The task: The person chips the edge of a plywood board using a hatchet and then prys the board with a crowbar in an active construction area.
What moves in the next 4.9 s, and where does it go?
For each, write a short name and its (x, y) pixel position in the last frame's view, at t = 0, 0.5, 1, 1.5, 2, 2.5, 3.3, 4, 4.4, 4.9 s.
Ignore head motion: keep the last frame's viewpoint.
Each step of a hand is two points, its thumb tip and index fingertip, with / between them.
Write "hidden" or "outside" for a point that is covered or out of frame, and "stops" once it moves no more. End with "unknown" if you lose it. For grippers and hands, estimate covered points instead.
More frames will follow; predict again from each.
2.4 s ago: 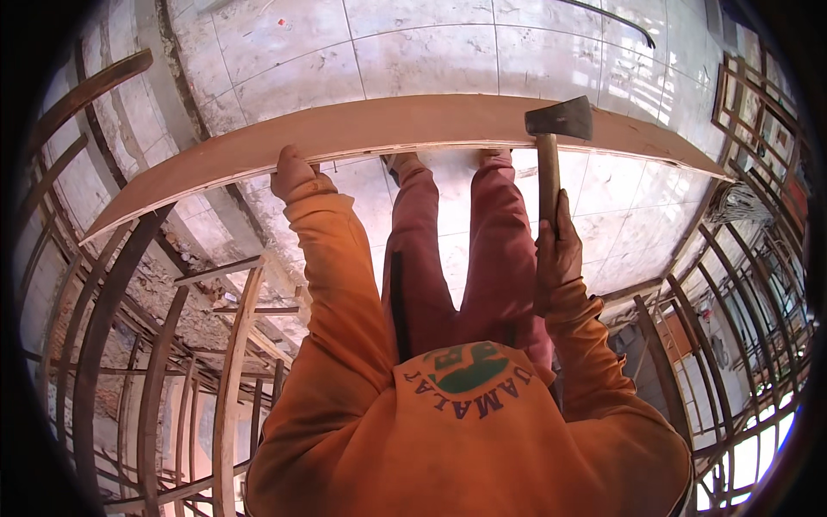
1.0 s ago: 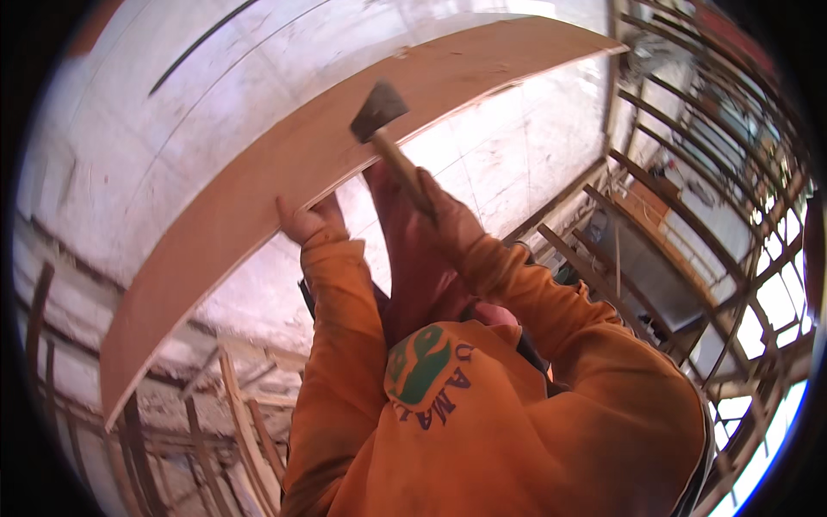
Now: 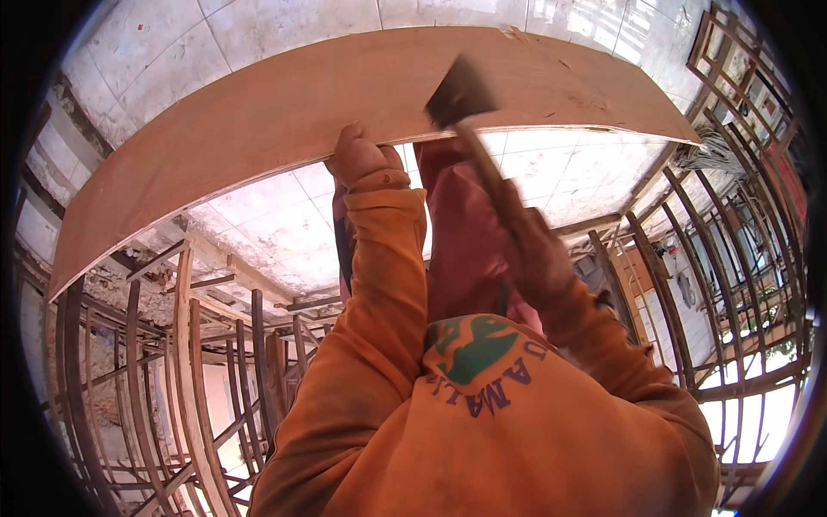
long reddish plywood board: (362, 93) (362, 96) (379, 87) (415, 77) (494, 59) (520, 59) (506, 67) (480, 74) (465, 76) (453, 74)
wooden-handled hatchet: (476, 142) (468, 138) (493, 151) (589, 136) (603, 111) (615, 97) (607, 122) (628, 87) (609, 111) (586, 59)
left hand: (354, 127)/(345, 120) (354, 131)/(339, 118) (356, 144)/(350, 133) (333, 128)/(333, 117) (369, 89)/(360, 75) (519, 79)/(504, 70) (510, 90)/(502, 77) (508, 100)/(491, 90) (507, 107)/(486, 95) (508, 107)/(487, 95)
right hand: (510, 231)/(517, 181) (509, 222)/(507, 178) (519, 238)/(531, 189) (587, 188)/(601, 165) (597, 164)/(613, 139) (607, 156)/(626, 127) (622, 190)/(631, 152) (667, 163)/(662, 119) (653, 139)/(631, 106) (643, 122)/(624, 87)

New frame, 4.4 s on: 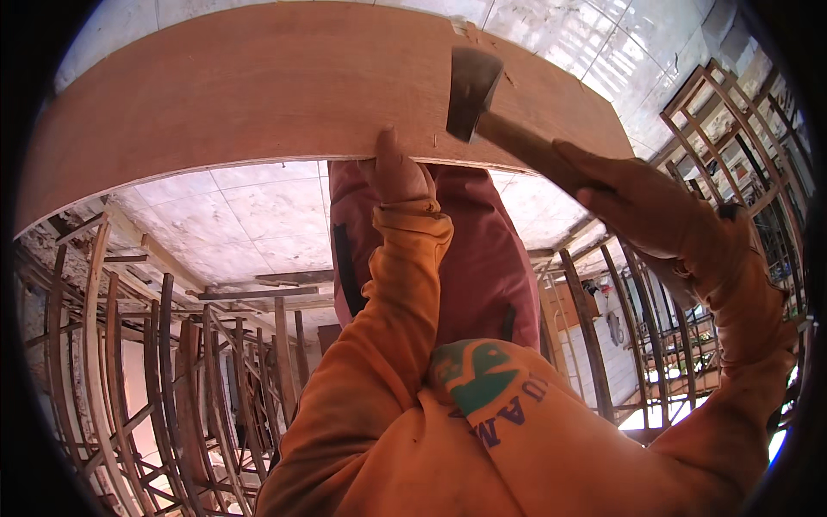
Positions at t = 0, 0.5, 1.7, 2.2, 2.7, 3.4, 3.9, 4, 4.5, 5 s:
long reddish plywood board: (342, 80) (330, 77) (354, 74) (318, 66) (316, 59) (324, 53) (328, 52) (324, 60) (321, 52) (317, 63)
wooden-handled hatchet: (523, 142) (499, 62) (527, 140) (454, 35) outside outside outside outside outside (403, 2)
left hand: (386, 123)/(369, 106) (390, 123)/(372, 106) (384, 127)/(370, 112) (370, 115)/(353, 110) (376, 113)/(357, 108) (379, 115)/(363, 108) (375, 117)/(360, 107) (373, 119)/(359, 112) (374, 119)/(358, 109) (370, 125)/(356, 113)
right hand: (584, 193)/(562, 140) (569, 166)/(552, 110) (534, 237)/(547, 190) (479, 83)/(485, 56) (430, 6)/outside (421, 13)/outside outside (409, 14)/outside (417, 9)/outside (410, 21)/(415, 7)

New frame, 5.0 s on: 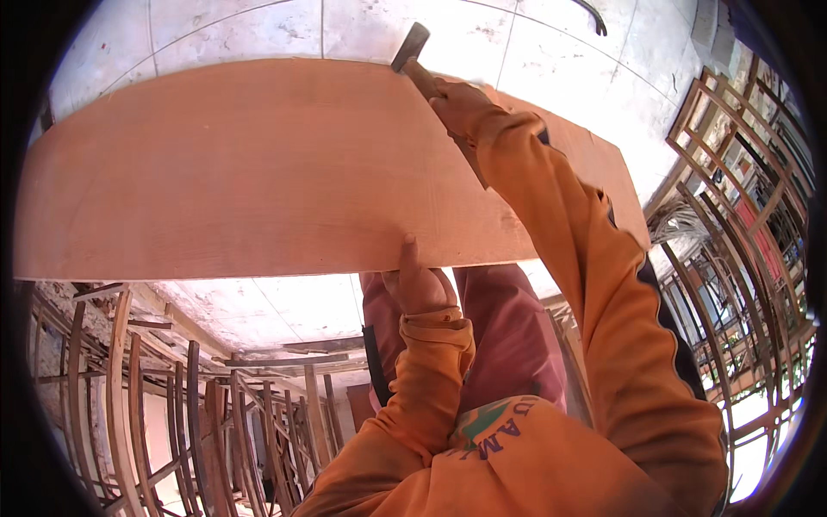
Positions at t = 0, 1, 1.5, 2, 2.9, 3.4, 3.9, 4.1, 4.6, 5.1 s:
long reddish plywood board: (346, 165) (511, 178) (533, 176) (560, 192) (523, 184) (515, 182) (482, 162) (480, 165) (486, 173) (486, 171)
wooden-handled hatchet: (424, 80) (636, 260) (626, 240) (622, 239) (605, 263) (603, 268) (621, 244) (615, 176) (590, 127) (589, 134)
left hand: (411, 236)/(394, 219) (445, 201)/(426, 181) (433, 246)/(452, 201) (565, 225)/(544, 197) (546, 220)/(526, 201) (540, 221)/(521, 201) (510, 230)/(506, 209) (500, 229)/(481, 210) (498, 238)/(478, 222) (492, 242)/(476, 226)
right hand: (435, 103)/(437, 84) (616, 304)/(631, 288) (613, 278)/(630, 261) (603, 276)/(622, 260) (603, 323)/(617, 291) (611, 325)/(616, 295) (617, 296)/(626, 267) (614, 197)/(611, 185) (589, 147)/(590, 131) (587, 155)/(591, 142)

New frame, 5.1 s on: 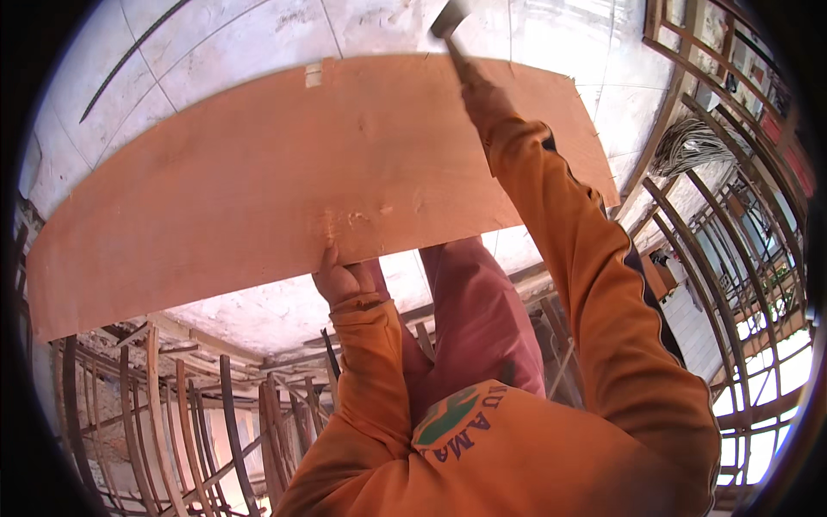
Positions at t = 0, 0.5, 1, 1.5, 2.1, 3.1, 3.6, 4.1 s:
long reddish plywood board: (304, 168) (303, 183) (303, 183) (303, 190) (301, 189) (322, 178) (342, 182) (281, 207)
wooden-handled hatchet: (459, 58) (449, 73) (445, 87) (457, 77) (455, 76) (556, 164) (581, 192) (591, 164)
left hand: (329, 239)/(319, 226) (326, 249)/(318, 238) (328, 251)/(318, 240) (331, 256)/(316, 247) (334, 256)/(320, 243) (328, 237)/(329, 220) (357, 216)/(346, 204) (355, 217)/(325, 207)
right hand: (464, 85)/(471, 67) (454, 106)/(462, 85) (449, 115)/(456, 94) (458, 119)/(469, 98) (454, 114)/(463, 98) (546, 229)/(568, 206) (571, 242)/(575, 220) (581, 209)/(596, 186)

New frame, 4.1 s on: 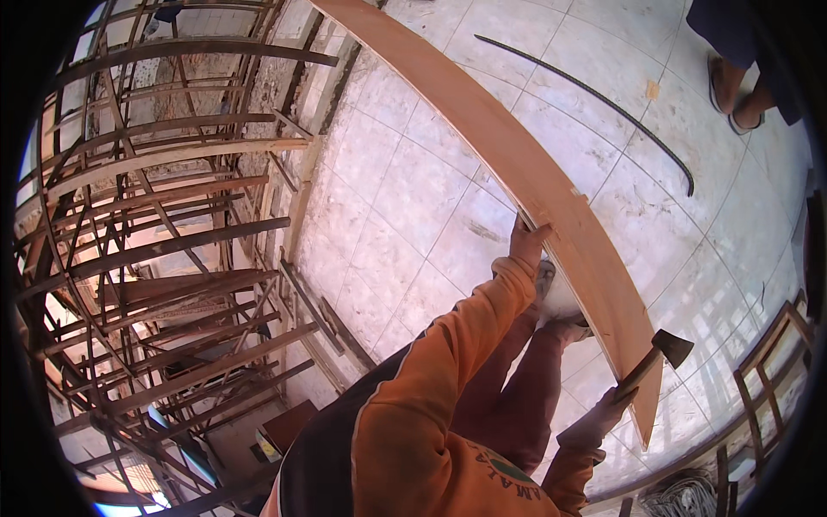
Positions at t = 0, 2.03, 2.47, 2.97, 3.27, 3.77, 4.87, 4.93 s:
long reddish plywood board: (536, 181) (586, 238) (585, 239) (585, 238) (585, 237) (580, 252) (582, 246) (585, 244)
wooden-handled hatchet: (649, 364) (649, 361) (617, 354) (618, 361) (619, 369) (609, 372) (644, 355) (629, 351)
left hand: (549, 224)/(543, 208) (595, 279)/(588, 261) (591, 282)/(585, 261) (595, 281)/(588, 258) (592, 281)/(584, 261) (581, 289)/(574, 273) (599, 292)/(588, 261) (601, 292)/(589, 261)
right hand: (617, 388)/(637, 387) (612, 411)/(643, 394) (595, 403)/(625, 384) (590, 407)/(617, 390) (589, 408)/(615, 397) (583, 415)/(608, 399) (614, 408)/(639, 386) (615, 407)/(635, 384)

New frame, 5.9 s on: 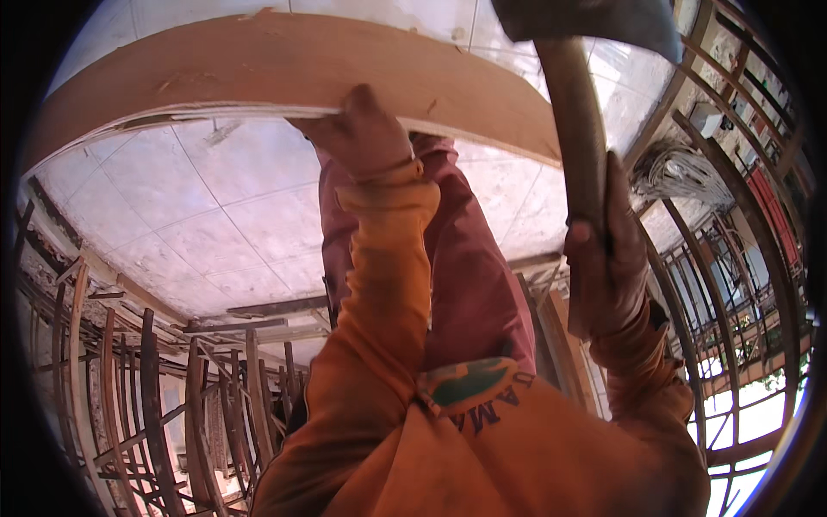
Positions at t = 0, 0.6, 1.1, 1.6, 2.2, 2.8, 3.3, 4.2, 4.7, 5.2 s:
long reddish plywood board: (258, 62) (256, 69) (252, 77) (260, 74) (256, 76) (238, 89) (294, 78) (445, 148) stops
wooden-handled hatchet: (575, 97) (490, 129) (585, 92) (483, 164) (479, 150) (524, 234) (538, 270) (527, 180) (523, 175) (523, 166)
left hand: (355, 89)/(297, 78) (354, 86)/(298, 78) (343, 110)/(297, 101) (355, 102)/(312, 91) (336, 121)/(304, 113) (340, 153)/(320, 135) (308, 146)/(307, 137) (547, 315)/(560, 320) unknown
right hand: (569, 231)/(586, 167) (552, 232)/(554, 169) (579, 232)/(587, 167) (535, 238)/(532, 193) (516, 238)/(510, 193) (524, 296)/(538, 262) (530, 304)/(540, 284) (520, 190)/(528, 180) (514, 187)/(521, 175) (511, 181)/(516, 171)

